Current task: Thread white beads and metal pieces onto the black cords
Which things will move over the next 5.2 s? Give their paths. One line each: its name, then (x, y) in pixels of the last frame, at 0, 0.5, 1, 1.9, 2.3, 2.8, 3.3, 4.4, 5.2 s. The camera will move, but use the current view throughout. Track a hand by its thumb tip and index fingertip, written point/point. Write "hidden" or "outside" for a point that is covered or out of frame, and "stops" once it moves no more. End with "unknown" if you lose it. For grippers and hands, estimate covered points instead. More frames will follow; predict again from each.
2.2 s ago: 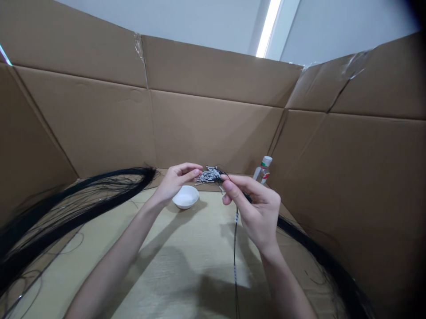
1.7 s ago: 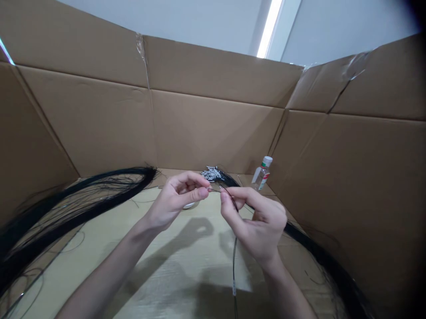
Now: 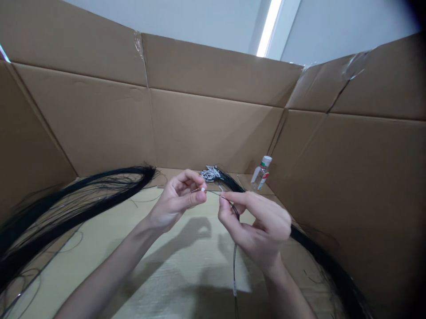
left hand: (208, 196)/(200, 184) (208, 196)/(200, 184) (207, 194)/(199, 184) (207, 197)/(199, 187) (207, 196)/(202, 190) (208, 195)/(205, 192) (206, 194)/(207, 193) (208, 194)/(205, 190) (206, 188)/(204, 182)
right hand: (225, 197)/(223, 206) (224, 197)/(221, 206) (225, 199)/(222, 207) (222, 198)/(220, 207) (224, 199)/(220, 207) (223, 199)/(221, 208) (221, 199)/(220, 205) (221, 197)/(218, 202) (216, 191)/(212, 187)

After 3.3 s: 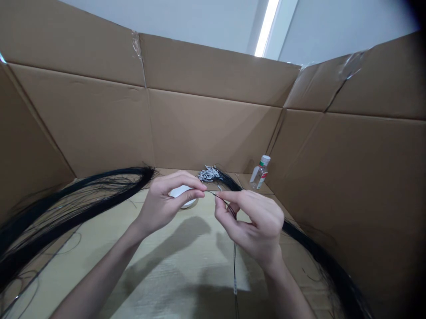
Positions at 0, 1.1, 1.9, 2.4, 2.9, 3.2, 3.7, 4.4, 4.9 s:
left hand: (204, 194)/(206, 193) (207, 194)/(204, 189) (205, 188)/(202, 182) (205, 187)/(201, 180) (206, 190)/(202, 178) (207, 191)/(203, 177) stops
right hand: (220, 198)/(218, 204) (220, 197)/(216, 201) (214, 191)/(211, 186) (227, 184)/(211, 183) (215, 195)/(226, 220) (216, 192)/(230, 219) (216, 193)/(232, 216) (216, 192)/(229, 217) (216, 193)/(234, 216)

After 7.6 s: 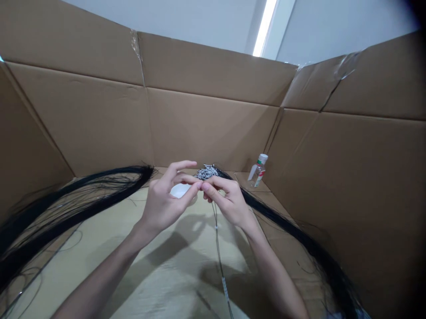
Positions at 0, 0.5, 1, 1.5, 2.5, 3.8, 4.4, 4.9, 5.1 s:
black cord strung with beads: (218, 248) (206, 254) (200, 261) (213, 239) (227, 268) (197, 244) (192, 207) (179, 211) (182, 212)
left hand: (199, 183)/(196, 166) (188, 165)/(179, 154) (172, 153)/(161, 147) (160, 159)/(151, 154) (226, 266)/(229, 256) (181, 232)/(182, 236) (155, 201)/(156, 183) (155, 203)/(161, 204) (161, 200)/(170, 200)
right hand: (202, 185)/(205, 199) (196, 196)/(196, 202) (209, 240)/(191, 268) (220, 269)/(217, 268) (234, 267)/(238, 281) (209, 252)/(208, 257) (205, 207)/(208, 218) (192, 216)/(197, 229) (193, 216)/(198, 229)

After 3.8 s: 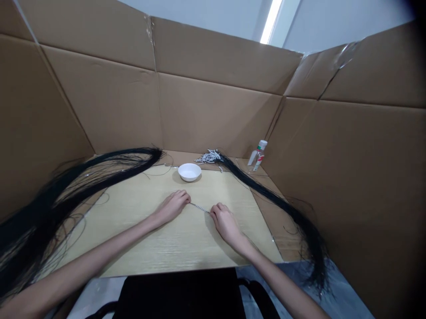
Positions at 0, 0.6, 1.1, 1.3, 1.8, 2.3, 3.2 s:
black cord strung with beads: (202, 209) (203, 164) (193, 166) (195, 168) (195, 169) (194, 171) (198, 165)
left hand: (188, 200)/(189, 204) (176, 158)/(178, 144) (176, 160)/(181, 159) (180, 159)/(187, 158) (181, 163)/(188, 164) (184, 165)/(190, 166) (179, 162)/(182, 140)
right hand: (211, 215)/(211, 218) (213, 165)/(214, 175) (203, 170)/(206, 180) (204, 171)/(207, 181) (202, 173)/(205, 182) (201, 173)/(202, 182) (208, 166)/(212, 175)

